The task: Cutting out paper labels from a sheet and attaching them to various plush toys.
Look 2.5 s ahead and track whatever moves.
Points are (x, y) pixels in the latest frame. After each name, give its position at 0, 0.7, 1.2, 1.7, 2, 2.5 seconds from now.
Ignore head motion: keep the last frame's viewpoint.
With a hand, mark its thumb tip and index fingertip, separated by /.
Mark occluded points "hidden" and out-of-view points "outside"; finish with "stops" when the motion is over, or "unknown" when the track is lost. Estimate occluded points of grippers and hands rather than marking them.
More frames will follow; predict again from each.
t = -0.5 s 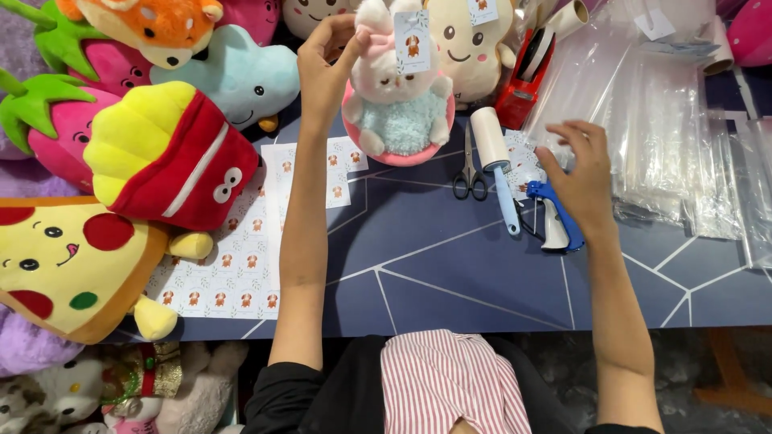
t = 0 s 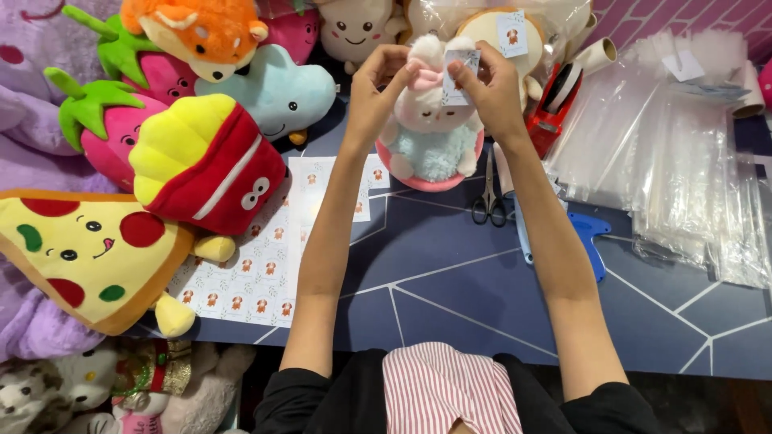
white bunny plush with pink bow, blue body and paper tag: (431, 123) (435, 113) (421, 105) (363, 64) stops
left hand: (413, 65)/(415, 59) (412, 78)/(418, 62) (402, 102)/(395, 64) (339, 69)/(328, 65) (332, 71)/(334, 58) (330, 75)/(332, 53)
right hand: (450, 63)/(455, 70) (465, 98)/(473, 65) (444, 95)/(454, 72) (385, 50)/(394, 25) (388, 53)/(394, 28) (394, 78)/(397, 55)

